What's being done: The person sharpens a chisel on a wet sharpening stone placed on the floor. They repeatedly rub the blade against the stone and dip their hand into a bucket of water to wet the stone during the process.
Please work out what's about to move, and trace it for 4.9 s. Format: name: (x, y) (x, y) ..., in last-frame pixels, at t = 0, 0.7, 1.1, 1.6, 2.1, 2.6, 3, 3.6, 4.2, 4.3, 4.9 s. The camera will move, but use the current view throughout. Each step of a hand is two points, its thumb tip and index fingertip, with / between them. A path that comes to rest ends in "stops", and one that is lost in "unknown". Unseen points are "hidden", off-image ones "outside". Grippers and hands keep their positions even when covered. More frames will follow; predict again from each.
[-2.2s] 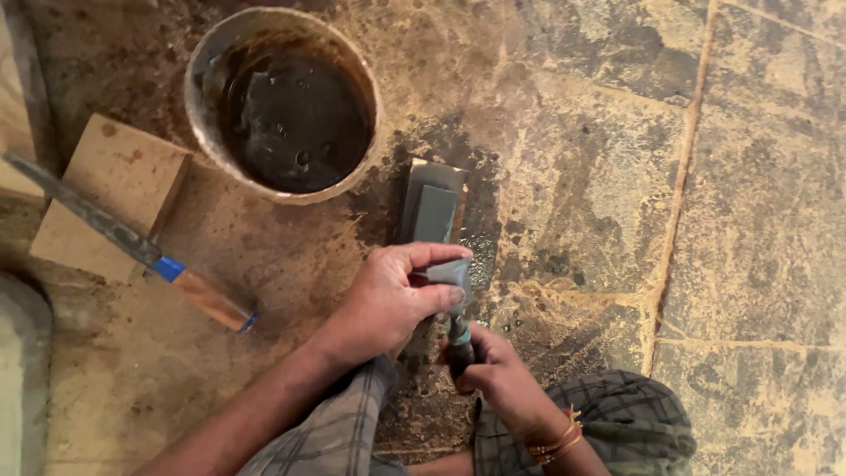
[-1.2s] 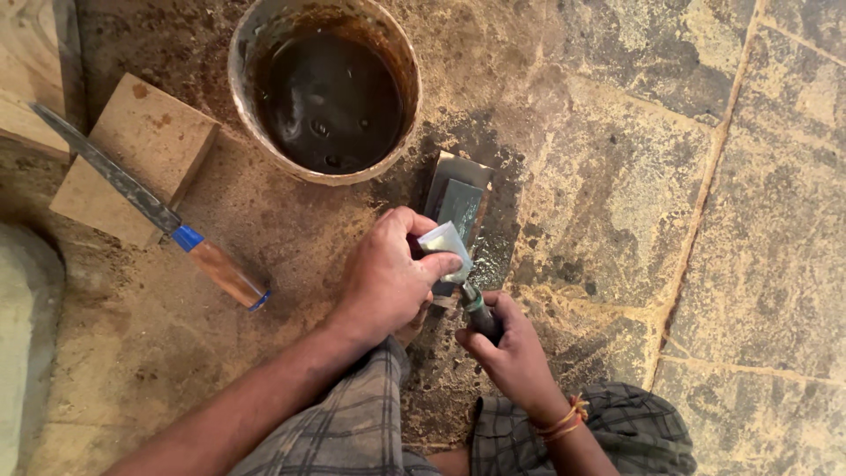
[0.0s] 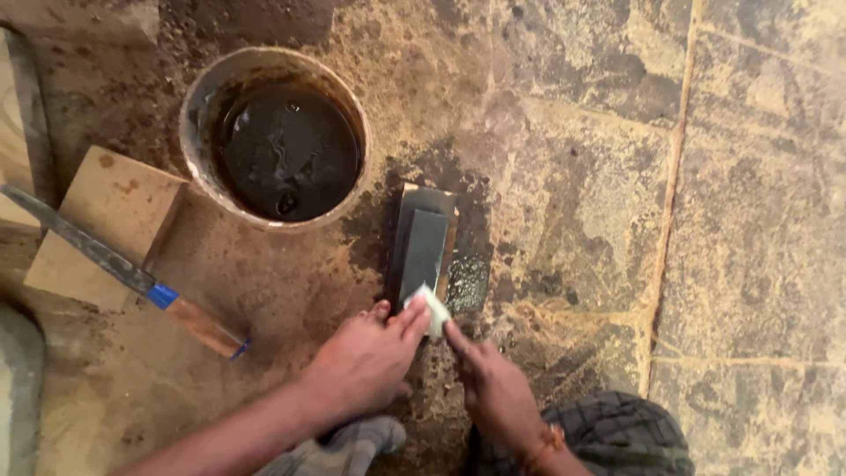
chisel with dark green handle: (452, 336) (458, 263) (453, 324) (450, 328) (450, 345) (451, 343) (452, 312) (451, 338) (460, 270) (461, 241) (449, 269)
left hand: (418, 382)/(437, 284) (429, 318)/(431, 231) (417, 385)/(426, 285) (416, 392)/(426, 289) (425, 375)/(432, 275) (422, 402)/(439, 294) (433, 337)/(441, 259) (421, 401)/(442, 289) (434, 343)/(441, 223) (459, 307)/(450, 188) (434, 338)/(432, 215)
right hand: (461, 352)/(443, 311) (466, 298)/(454, 252) (457, 340)/(440, 305) (454, 355)/(440, 309) (446, 369)/(436, 316) (456, 366)/(438, 312) (462, 340)/(445, 291) (458, 366)/(442, 310) (467, 293)/(452, 248) (461, 259)/(455, 217) (461, 285)/(435, 249)

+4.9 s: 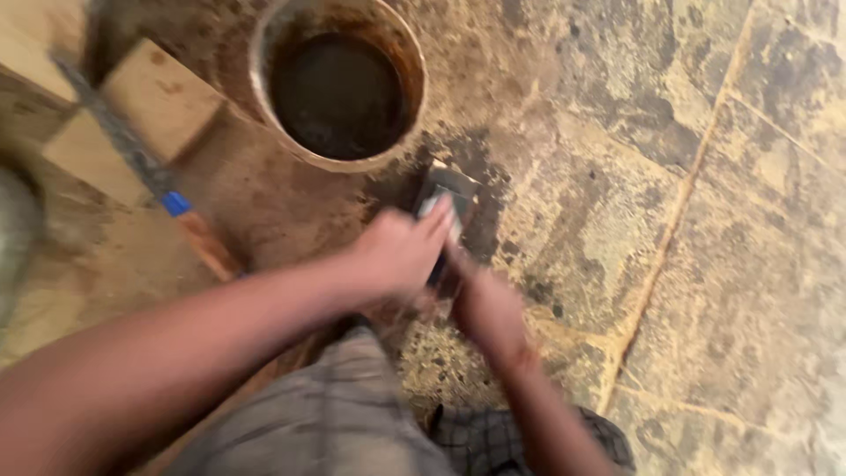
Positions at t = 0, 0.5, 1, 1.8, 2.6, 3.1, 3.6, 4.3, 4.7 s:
chisel with dark green handle: (455, 257) (458, 262) (456, 277) (469, 248) (441, 324) (446, 325) (442, 323) (467, 246) (458, 282)
left hand: (427, 317)/(454, 200) (423, 325)/(454, 213) (432, 295)/(469, 215) (450, 289)/(481, 195) (402, 350)/(446, 264) (420, 325)/(465, 262) (394, 370)/(441, 272) (451, 282)/(486, 186) (410, 316)/(454, 228)
right hand: (460, 276)/(444, 236) (455, 280)/(450, 235) (456, 302)/(443, 252) (462, 277)/(467, 226) (458, 342)/(447, 290) (441, 351)/(439, 289) (453, 343)/(443, 291) (457, 257)/(456, 218) (470, 313)/(455, 256)

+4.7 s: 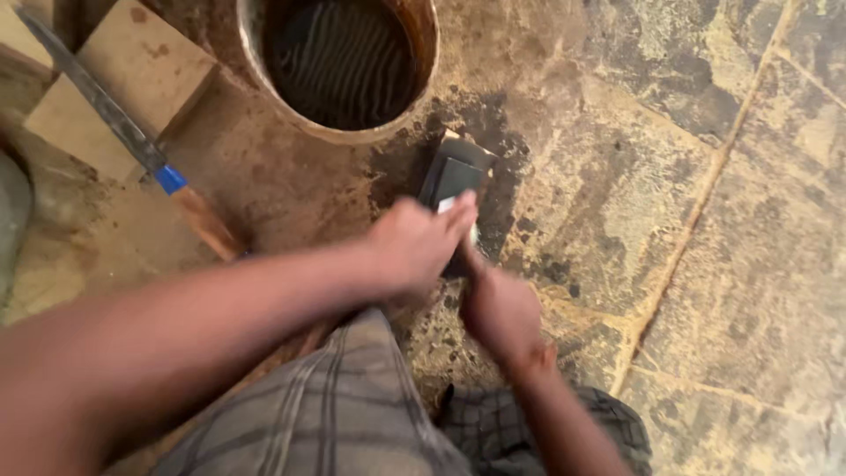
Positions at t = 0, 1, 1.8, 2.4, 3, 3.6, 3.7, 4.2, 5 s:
chisel with dark green handle: (471, 259) (470, 246) (461, 285) (457, 303) (512, 251) (494, 293) (498, 292) (494, 307) (491, 324)
left hand: (420, 294)/(468, 201) (418, 291)/(461, 189) (414, 312)/(463, 219) (401, 328)/(460, 244) (466, 96)/(463, 56) (475, 175)/(455, 150) (518, 300)/(512, 230) (489, 294)/(496, 203) (457, 198)/(448, 210)
right hand: (482, 290)/(467, 231) (485, 279)/(466, 226) (466, 307)/(455, 249) (475, 319)/(458, 261) (507, 265)/(528, 210) (514, 310)/(491, 257) (511, 307)/(488, 260) (506, 333)/(479, 285) (507, 356)/(483, 290)

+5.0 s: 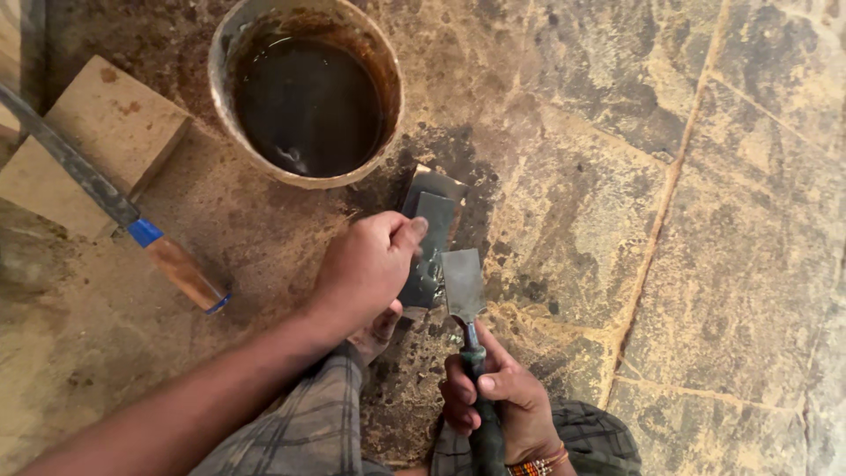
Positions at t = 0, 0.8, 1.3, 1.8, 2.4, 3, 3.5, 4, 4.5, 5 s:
chisel with dark green handle: (472, 348) (507, 333) (506, 311) (506, 307) (463, 294) (466, 315) (445, 291) (445, 292) (433, 310) (437, 293)
left hand: (430, 229)/(423, 240) (428, 292)/(442, 288) (424, 292)/(445, 287) (427, 284)/(456, 278) (418, 213)/(406, 197) (414, 261)/(408, 207) (417, 154)/(378, 96) (460, 262)/(444, 227) (400, 345)/(409, 270) (404, 342)/(413, 245)
right hand: (489, 379)/(462, 315) (514, 350)/(507, 298) (503, 323)/(516, 278) (494, 319)/(515, 273) (457, 317)/(467, 270) (459, 338)/(469, 293) (441, 318)/(444, 275) (436, 312)/(441, 285) (434, 334)/(428, 302) (436, 307)/(429, 279)

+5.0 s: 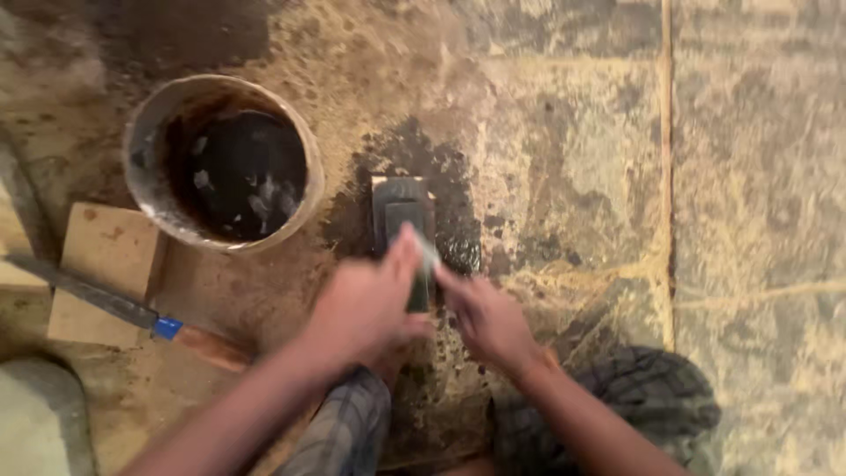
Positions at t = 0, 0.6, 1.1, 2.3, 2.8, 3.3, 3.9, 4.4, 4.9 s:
chisel with dark green handle: (447, 282) (458, 334) (462, 335) (458, 226) (462, 223) (468, 225) (458, 262) (458, 258) (458, 252)
left hand: (426, 340)/(407, 245) (437, 392)/(428, 270) (431, 393)/(423, 282) (449, 295)/(433, 183) (453, 296)/(438, 187) (454, 293)/(438, 187) (450, 325)/(436, 219) (450, 327)/(427, 218) (435, 315)/(430, 218)
right hand: (454, 294)/(439, 270) (461, 334)/(435, 310) (472, 340)/(447, 312) (466, 243)/(457, 215) (470, 243)/(460, 215) (471, 245)/(459, 214) (459, 282)/(446, 245) (470, 280)/(454, 247) (465, 269)/(446, 242)

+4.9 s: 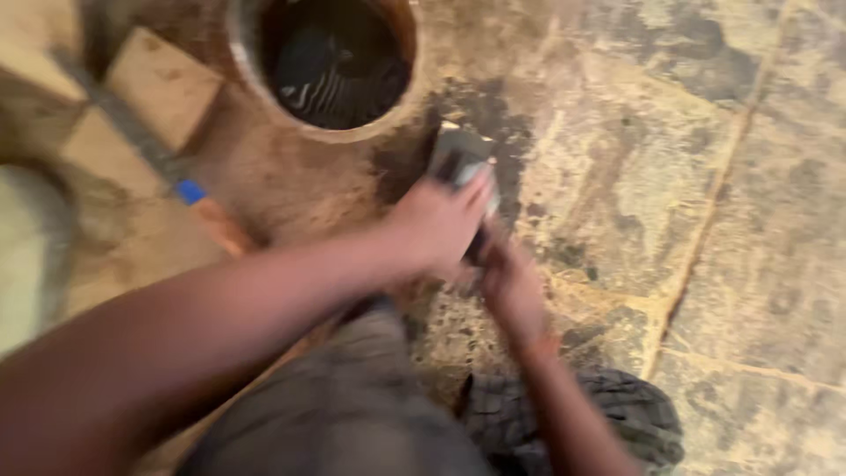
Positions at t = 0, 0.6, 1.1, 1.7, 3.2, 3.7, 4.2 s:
chisel with dark green handle: (493, 230) (473, 302) (473, 291) (476, 288) (477, 279) (485, 266) (484, 266)
left hand: (454, 281)/(482, 187) (425, 350)/(452, 253) (433, 347)/(452, 252) (423, 335)/(454, 239) (436, 303)/(465, 243) (435, 321)/(465, 236) (433, 320)/(465, 231)
right hand: (491, 250)/(480, 218) (475, 304)/(462, 275) (471, 296)/(462, 270) (477, 293)/(466, 269) (485, 294)/(467, 259) (491, 284)/(476, 249) (485, 283)/(473, 250)

